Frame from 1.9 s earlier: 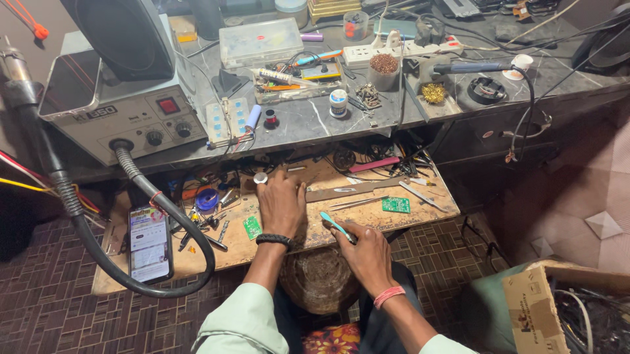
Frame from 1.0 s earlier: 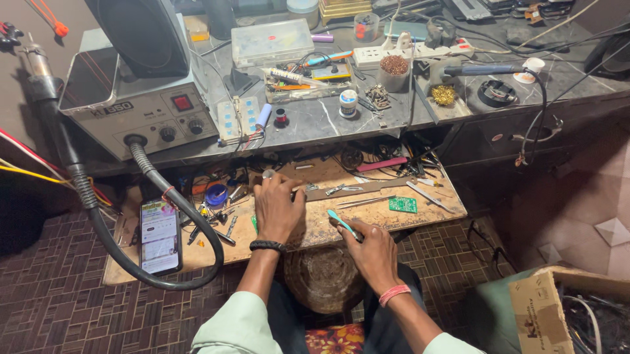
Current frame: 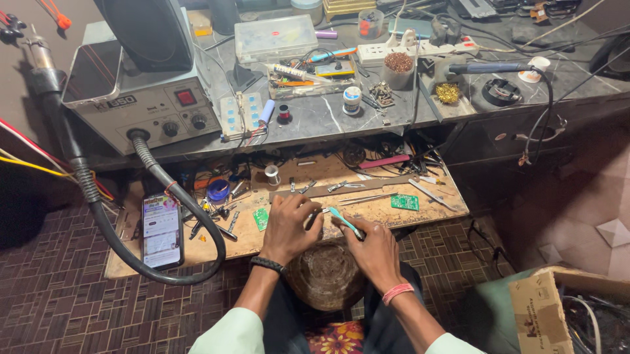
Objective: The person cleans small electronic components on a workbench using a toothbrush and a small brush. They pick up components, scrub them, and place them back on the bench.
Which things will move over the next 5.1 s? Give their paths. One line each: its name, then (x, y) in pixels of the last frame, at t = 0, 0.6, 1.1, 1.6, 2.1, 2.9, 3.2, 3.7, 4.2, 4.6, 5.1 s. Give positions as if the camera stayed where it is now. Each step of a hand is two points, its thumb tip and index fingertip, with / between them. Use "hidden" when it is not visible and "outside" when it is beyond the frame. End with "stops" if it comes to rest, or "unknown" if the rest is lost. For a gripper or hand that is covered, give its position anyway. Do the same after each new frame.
teal toothbrush: (345, 222) (341, 217) (330, 216) (328, 218) (325, 217) (326, 219) (328, 217) (327, 216) (329, 215) stops
right hand: (344, 226)/(345, 219) (347, 222)/(343, 208) (339, 231)/(330, 209) (336, 233)/(328, 213) (334, 234)/(326, 214) (335, 236)/(328, 217) (336, 233)/(329, 215) (336, 234)/(329, 216) (335, 230)/(330, 213) (335, 228)/(331, 212) (337, 223)/(334, 207)

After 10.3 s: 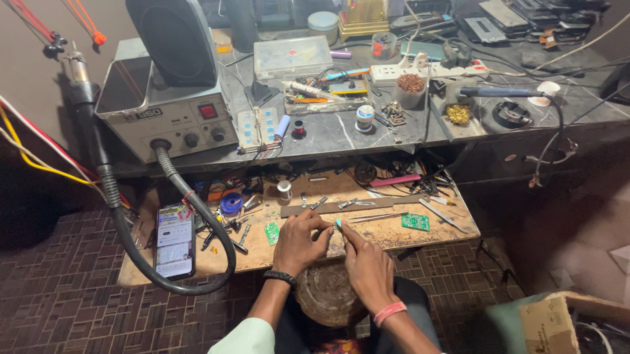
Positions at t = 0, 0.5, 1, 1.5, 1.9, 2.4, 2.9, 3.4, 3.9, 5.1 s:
left hand: (330, 229)/(328, 228) (330, 230)/(330, 227) (323, 231)/(329, 217) (325, 231)/(329, 220) (331, 231)/(329, 226) (315, 225)/(325, 218) (303, 217)/(315, 215) (328, 223)/(328, 214) (317, 223)/(330, 215) (331, 229)/(328, 228)

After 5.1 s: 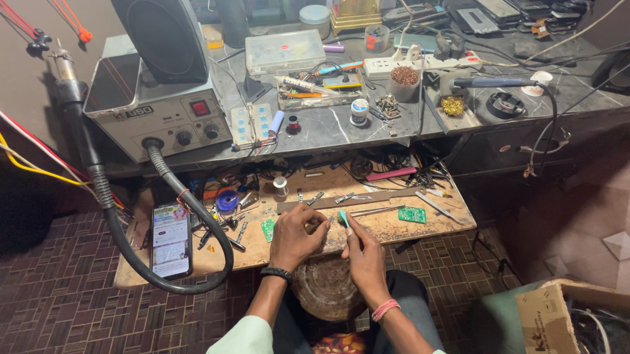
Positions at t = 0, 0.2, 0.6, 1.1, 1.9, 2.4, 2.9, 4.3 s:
small silver component strip: (328, 220) (329, 220) (327, 222) (327, 220) (329, 221) (328, 218) (326, 214) (331, 197)
small silver component strip: (316, 198) (316, 198) (316, 198) (316, 198) (316, 198) (316, 198) (316, 198) (311, 214)
left hand: (327, 224)/(323, 223) (328, 223)/(323, 223) (327, 223)/(323, 221) (328, 223)/(323, 222) (327, 223)/(322, 224) (325, 222)/(320, 221) (324, 218)/(318, 214) (321, 207)/(320, 207)
right hand: (348, 231)/(346, 212) (343, 233)/(339, 216) (343, 238)/(336, 218) (342, 238)/(334, 216) (346, 242)/(339, 225) (359, 238)/(359, 230) (356, 239)/(356, 231) (355, 235)/(355, 227)

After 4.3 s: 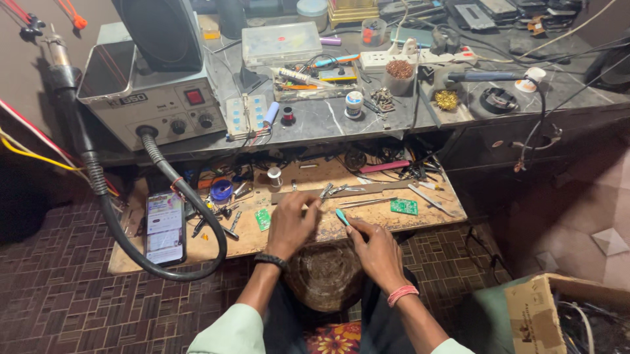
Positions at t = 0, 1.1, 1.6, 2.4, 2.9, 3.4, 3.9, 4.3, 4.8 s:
teal toothbrush: (345, 220) (333, 215) (331, 219) (332, 218) (330, 214) stops
small silver component strip: (306, 207) (326, 215) stops
left hand: (317, 201)/(315, 201) (324, 218)/(323, 216) stops
right hand: (349, 229)/(350, 221) (339, 229)/(335, 209) (337, 235)/(333, 216) (338, 233)/(333, 214) (336, 229)/(333, 211) (336, 232)/(333, 214) (335, 232)/(331, 212) stops

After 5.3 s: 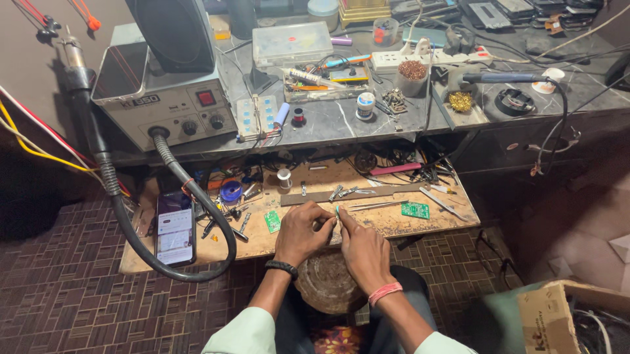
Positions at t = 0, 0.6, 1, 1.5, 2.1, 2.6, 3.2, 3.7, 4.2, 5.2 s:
teal toothbrush: (339, 212) (338, 215) (335, 214) (350, 220) (354, 220) (343, 219) stops
right hand: (344, 226)/(340, 207) (343, 231)/(339, 212) (342, 229)/(338, 209) (356, 237)/(352, 217) (360, 234)/(356, 214) (350, 233)/(344, 213) (346, 236)/(341, 216) (345, 238)/(341, 219) (348, 243)/(344, 224) (347, 235)/(343, 216)

